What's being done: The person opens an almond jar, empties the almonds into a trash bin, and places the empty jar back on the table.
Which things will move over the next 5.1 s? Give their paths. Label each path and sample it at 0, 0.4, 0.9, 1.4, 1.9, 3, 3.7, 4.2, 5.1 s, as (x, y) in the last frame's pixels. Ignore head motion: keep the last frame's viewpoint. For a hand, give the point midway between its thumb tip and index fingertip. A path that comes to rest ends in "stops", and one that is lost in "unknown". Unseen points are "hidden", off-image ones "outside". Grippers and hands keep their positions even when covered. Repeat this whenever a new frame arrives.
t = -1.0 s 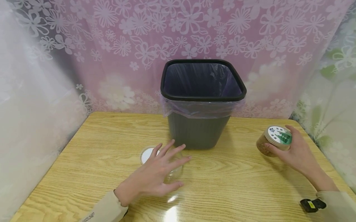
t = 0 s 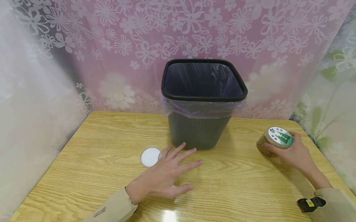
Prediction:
clear almond jar: (273, 142) (273, 144) (274, 145) (269, 148) (260, 152) (241, 160) (227, 164) (219, 164) (214, 168)
green and white jar lid: (280, 137) (279, 138) (276, 142) (268, 144) (254, 147) (234, 157) (220, 161) (212, 162) (203, 167)
right hand: (282, 137) (281, 138) (277, 141) (270, 145) (260, 150) (240, 159) (228, 164) (220, 165) (214, 167)

